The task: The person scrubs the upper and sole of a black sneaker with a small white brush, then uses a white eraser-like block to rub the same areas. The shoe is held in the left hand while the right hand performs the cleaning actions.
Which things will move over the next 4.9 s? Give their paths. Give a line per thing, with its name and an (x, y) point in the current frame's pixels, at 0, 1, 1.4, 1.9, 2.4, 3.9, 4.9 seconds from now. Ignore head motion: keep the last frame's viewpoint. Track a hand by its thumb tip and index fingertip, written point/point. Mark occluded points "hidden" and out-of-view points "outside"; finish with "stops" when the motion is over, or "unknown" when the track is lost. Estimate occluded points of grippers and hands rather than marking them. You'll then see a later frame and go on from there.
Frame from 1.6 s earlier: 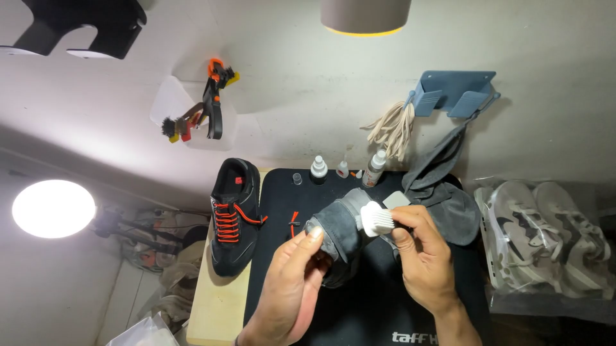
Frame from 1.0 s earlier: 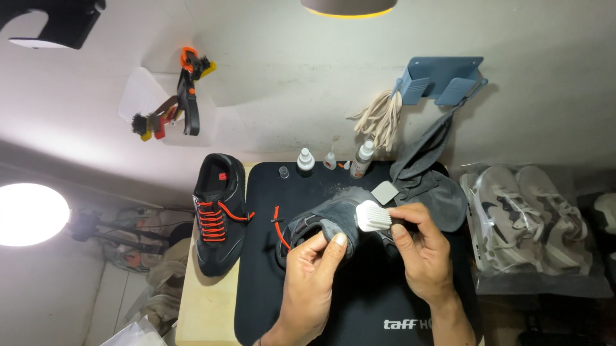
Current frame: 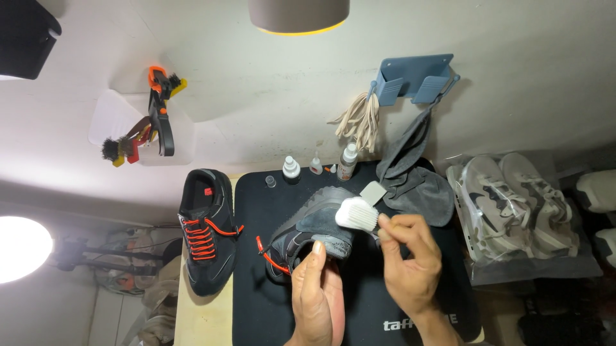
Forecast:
small white brush: (357, 215) (354, 197) (323, 230) (333, 213) (343, 195) (347, 190) (324, 212)
left hand: (319, 241)/(341, 220) (283, 258)/(349, 223) (283, 262)/(346, 226) (277, 258)/(344, 222) (259, 260)/(324, 220) (280, 263)/(342, 215) (273, 264)/(332, 215)
right hand: (383, 232)/(381, 222) (392, 210)/(386, 201) (361, 232)/(353, 221) (367, 220)/(364, 210) (373, 214)/(372, 202) (382, 205)/(377, 194) (361, 222)/(353, 209)

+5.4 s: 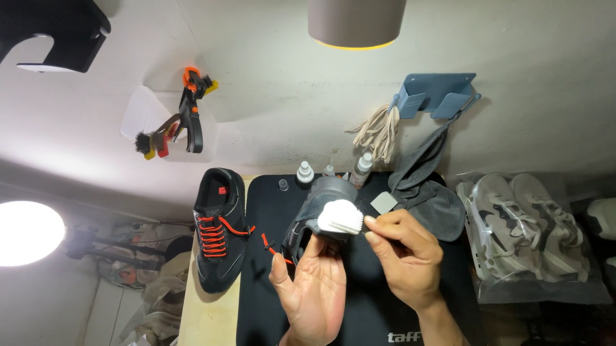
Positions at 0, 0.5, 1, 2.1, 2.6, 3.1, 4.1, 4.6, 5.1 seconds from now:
black sneaker with red laces: (320, 213) (317, 214) (311, 216) (313, 226) (311, 226) (312, 226) (320, 229) (312, 224) (302, 217)
small white brush: (341, 218) (349, 200) (340, 202) (336, 205) (328, 216) (327, 227) (342, 198) (336, 214) (324, 232)
left hand: (274, 253)/(338, 213) (264, 252)/(325, 210) (256, 257)/(315, 216) (266, 259)/(327, 217) (267, 262)/(329, 220) (274, 265)/(336, 226) (283, 268)/(343, 226) (262, 266)/(325, 223) (245, 265)/(311, 221)
right hand: (367, 234)/(366, 223) (373, 222)/(373, 213) (362, 225)/(361, 215) (368, 219)/(367, 209) (362, 230)/(357, 218) (364, 238)/(357, 224) (381, 211)/(372, 199) (364, 233)/(362, 221) (349, 249)/(347, 237)

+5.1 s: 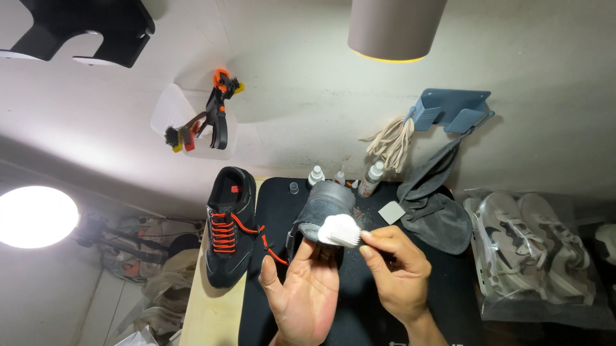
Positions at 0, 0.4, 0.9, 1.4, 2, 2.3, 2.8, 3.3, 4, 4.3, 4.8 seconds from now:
black sneaker with red laces: (321, 213) (314, 213) (313, 212) (325, 216) (333, 217) (335, 218) (338, 225) (338, 223) (321, 214) (315, 213) (313, 215)
small white brush: (340, 231) (351, 211) (339, 221) (350, 211) (350, 218) (349, 217) (347, 215) (360, 194) (341, 225) (335, 224) (356, 212)
left hand: (265, 256)/(329, 218) (255, 250)/(318, 208) (257, 250)/(322, 207) (279, 250)/(342, 212) (302, 254)/(359, 216) (313, 255)/(368, 217) (319, 259)/(375, 217) (299, 259)/(359, 224) (267, 257)/(331, 216) (255, 255)/(318, 212) (252, 256)/(314, 211)
right hand: (363, 249)/(362, 237) (367, 232)/(369, 220) (357, 240)/(357, 229) (381, 230)/(378, 217) (388, 229)/(380, 215) (387, 225)/(377, 212) (387, 219)/(373, 208) (393, 209)/(391, 198) (366, 241)/(366, 231) (358, 240)/(357, 231) (372, 238)/(374, 225)

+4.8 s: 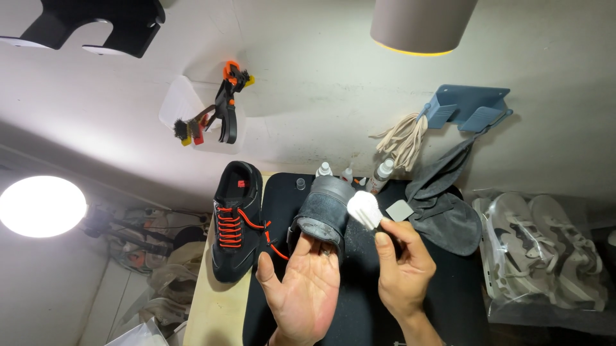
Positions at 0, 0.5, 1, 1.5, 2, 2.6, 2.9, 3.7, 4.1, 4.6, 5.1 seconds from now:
black sneaker with red laces: (322, 211) (324, 213) (329, 216) (337, 218) (341, 228) (341, 220) (332, 212) (312, 207) (317, 214) (308, 214) (293, 213)
small white brush: (365, 210) (358, 197) (350, 204) (342, 221) (346, 205) (348, 215) (340, 225) (366, 184) (355, 217) (334, 223) (314, 224)
left hand: (260, 251)/(323, 207) (263, 251)/(325, 208) (273, 255)/(336, 212) (295, 258)/(356, 219) (302, 260)/(364, 225) (294, 258)/(352, 219) (279, 253)/(339, 218) (246, 243)/(305, 199) (244, 232)/(295, 201) (235, 234)/(280, 202) (228, 237)/(266, 202)
right hand: (381, 236)/(383, 223) (381, 221)/(382, 211) (380, 222)/(378, 211) (378, 231)/(371, 215) (384, 218)/(376, 201) (386, 224)/(378, 213) (371, 235)/(367, 224) (378, 213)/(378, 201) (376, 234)/(373, 220) (354, 239)/(350, 227) (337, 238)/(333, 225)

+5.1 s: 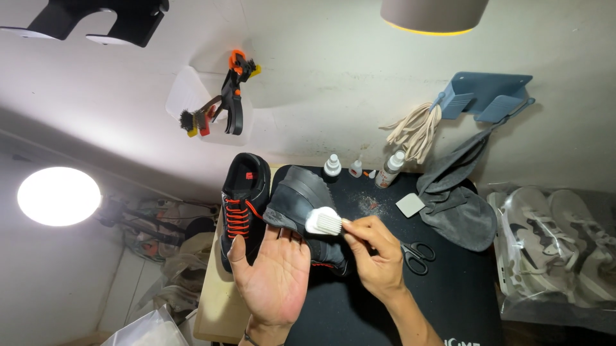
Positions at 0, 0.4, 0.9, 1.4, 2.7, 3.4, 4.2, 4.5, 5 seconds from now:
black sneaker with red laces: (302, 211) (302, 216) (303, 223) (304, 225) (316, 231) (310, 239) (310, 245) stops
small white brush: (323, 222) (302, 211) (367, 209) (360, 214) (327, 257) (324, 261) (344, 230) (338, 228) (337, 232)
left hand: (237, 235)/(275, 199) (244, 235)/(278, 203) (291, 224)/(290, 198) (303, 220)/(291, 203) (285, 229)/(314, 208) (284, 244)/(303, 226) (279, 244)/(303, 226) (275, 241)/(300, 223) (272, 238)/(299, 224)
right hand: (347, 237)/(343, 224) (330, 226)/(326, 215) (378, 232)/(375, 221) (370, 237)/(366, 226) (346, 245)/(350, 246) (344, 248)/(349, 250) (332, 255)/(339, 259) (335, 251)/(340, 255) (335, 248)/(340, 251)

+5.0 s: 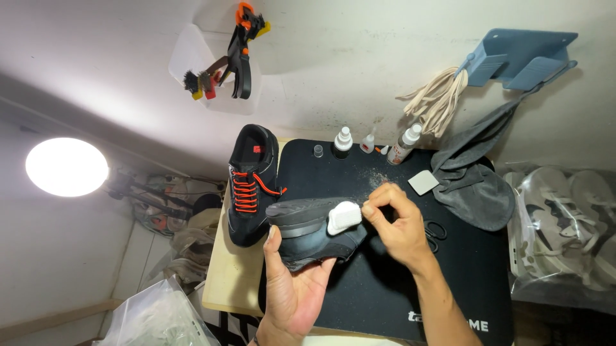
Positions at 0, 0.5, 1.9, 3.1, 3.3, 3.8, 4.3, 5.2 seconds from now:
black sneaker with red laces: (312, 231) (309, 220) (312, 219) (318, 223) (316, 223) (322, 225) (323, 227) (334, 223)
small white brush: (344, 217) (319, 245) (321, 234) (351, 231) (340, 247) (354, 212) (362, 207) (383, 198)
left hand: (275, 222)/(304, 206) (274, 218)/(304, 200) (281, 219)/(307, 202) (286, 221)/(309, 200) (287, 216)/(313, 199) (285, 218)/(314, 202) (286, 218)/(314, 203) (318, 221)/(335, 216)
right hand: (341, 234)/(347, 237) (341, 230)/(346, 234) (345, 224)/(348, 229) (373, 215)/(380, 225) (340, 236)/(348, 240) (348, 223)/(354, 229) (350, 220)/(356, 228) (399, 195)/(385, 194)

